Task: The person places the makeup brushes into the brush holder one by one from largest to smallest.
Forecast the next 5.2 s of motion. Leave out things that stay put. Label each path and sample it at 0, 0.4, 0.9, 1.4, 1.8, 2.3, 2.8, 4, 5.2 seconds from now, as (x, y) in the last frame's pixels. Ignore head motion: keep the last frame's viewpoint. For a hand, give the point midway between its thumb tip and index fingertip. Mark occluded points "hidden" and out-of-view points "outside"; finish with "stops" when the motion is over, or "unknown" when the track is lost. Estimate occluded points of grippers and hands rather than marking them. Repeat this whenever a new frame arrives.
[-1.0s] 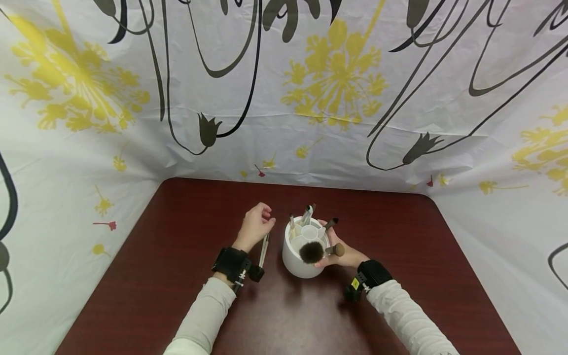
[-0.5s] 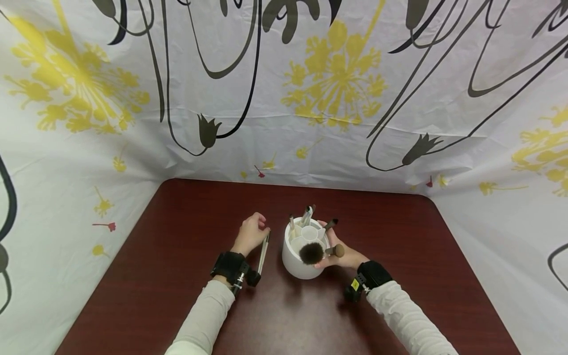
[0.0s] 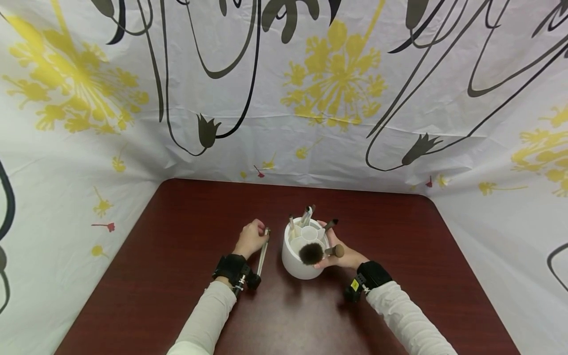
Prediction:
small white flat-tipped makeup brush: (262, 251) (261, 251) (261, 251) (258, 253) (258, 252) (262, 241) (267, 232) (278, 213) (285, 210)
left hand: (268, 234) (267, 238) (266, 241) (264, 242) (265, 242) (267, 230) (272, 220) (280, 203) (285, 205)

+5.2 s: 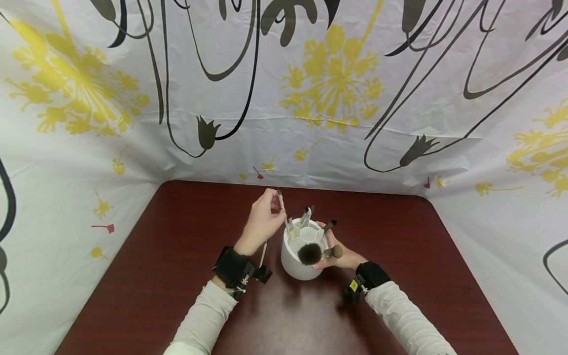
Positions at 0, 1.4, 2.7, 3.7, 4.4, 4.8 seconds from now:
small white flat-tipped makeup brush: (284, 210) (288, 220) (291, 230) stops
thin white fine-tipped makeup brush: (263, 255) (263, 255) (263, 255) (262, 255) (270, 230) (275, 223)
left hand: (285, 205) (289, 219) (273, 228) (267, 248) (275, 224) (279, 217)

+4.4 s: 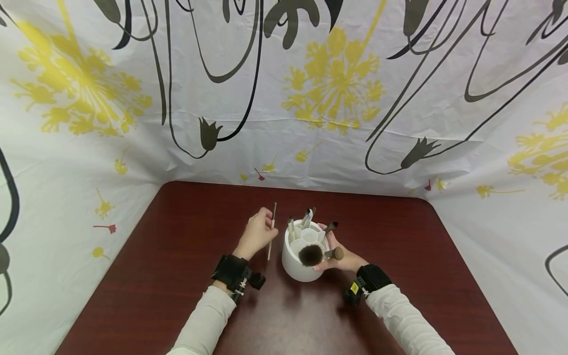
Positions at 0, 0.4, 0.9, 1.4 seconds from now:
thin white fine-tipped makeup brush: (272, 232) (277, 224) (282, 216) (289, 211)
left hand: (276, 225) (280, 219) (284, 212) (291, 210)

